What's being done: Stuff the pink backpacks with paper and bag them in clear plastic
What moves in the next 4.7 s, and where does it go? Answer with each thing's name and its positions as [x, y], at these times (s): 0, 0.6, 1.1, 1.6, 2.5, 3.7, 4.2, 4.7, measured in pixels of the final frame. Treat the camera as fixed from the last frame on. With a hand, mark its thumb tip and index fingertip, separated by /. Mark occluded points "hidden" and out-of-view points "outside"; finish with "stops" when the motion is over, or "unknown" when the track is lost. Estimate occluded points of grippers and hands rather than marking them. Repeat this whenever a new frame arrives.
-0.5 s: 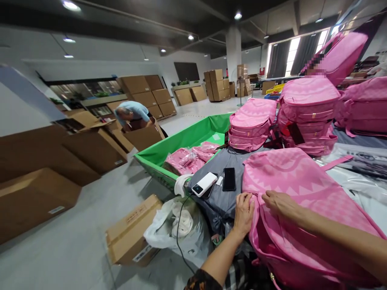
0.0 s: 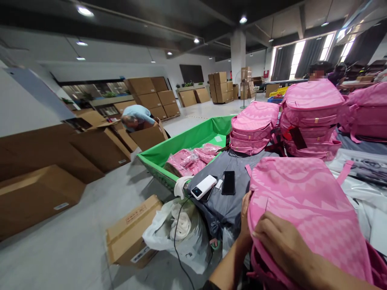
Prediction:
pink patterned backpack: [302, 217] [303, 216] [301, 215] [310, 210] [296, 201] hidden hidden [299, 200]
left hand: [254, 206]/[255, 193] [256, 197]/[256, 206] outside [351, 286]/[336, 281] [320, 267]/[310, 260] unknown
right hand: [258, 229]/[259, 241] [256, 192]/[249, 191] [248, 170]/[253, 175] [353, 286]/[336, 269] [354, 234]/[349, 226] unknown

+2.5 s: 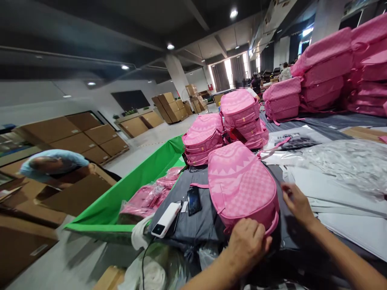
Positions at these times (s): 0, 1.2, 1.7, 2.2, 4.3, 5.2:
pink patterned backpack: [242, 187] hidden hidden [247, 184] [251, 185] [254, 185]

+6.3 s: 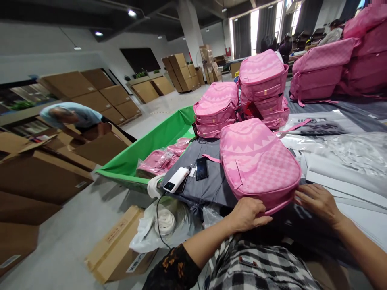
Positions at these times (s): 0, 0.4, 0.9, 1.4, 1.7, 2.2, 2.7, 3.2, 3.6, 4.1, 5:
pink patterned backpack: [260, 165] [258, 166] [256, 159] [244, 169] [242, 171] [240, 167] [242, 167] [245, 162] [242, 165] [243, 162] [241, 162]
thin white paper sheet: hidden hidden hidden hidden [364, 223] [366, 223] [322, 264] [309, 264] [303, 248] [262, 218] [261, 228]
left hand: [271, 219]/[260, 218] [247, 195]/[244, 183] [229, 182]/[227, 172] unknown
right hand: [293, 197]/[294, 193] [289, 205]/[286, 209] [278, 190]/[284, 192] [231, 229]/[235, 221] [362, 216]/[366, 214] [369, 214]/[365, 214] [326, 257]/[321, 242] [303, 242]/[299, 240] [286, 224]/[285, 225] [250, 212]/[259, 211] [244, 207]/[253, 205]

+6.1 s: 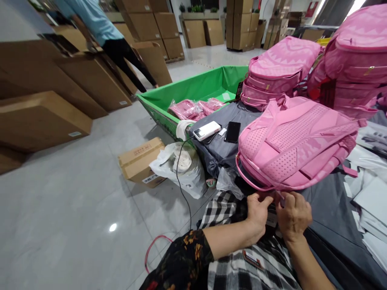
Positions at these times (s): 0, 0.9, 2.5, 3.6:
pink patterned backpack: [296, 145] [296, 145] [280, 150] [293, 149]
thin white paper sheet: [277, 205] [278, 209] [280, 212] [283, 211]
left hand: [274, 196]/[272, 196] [279, 196]/[281, 193] [283, 201]/[274, 197] [285, 195]/[283, 192]

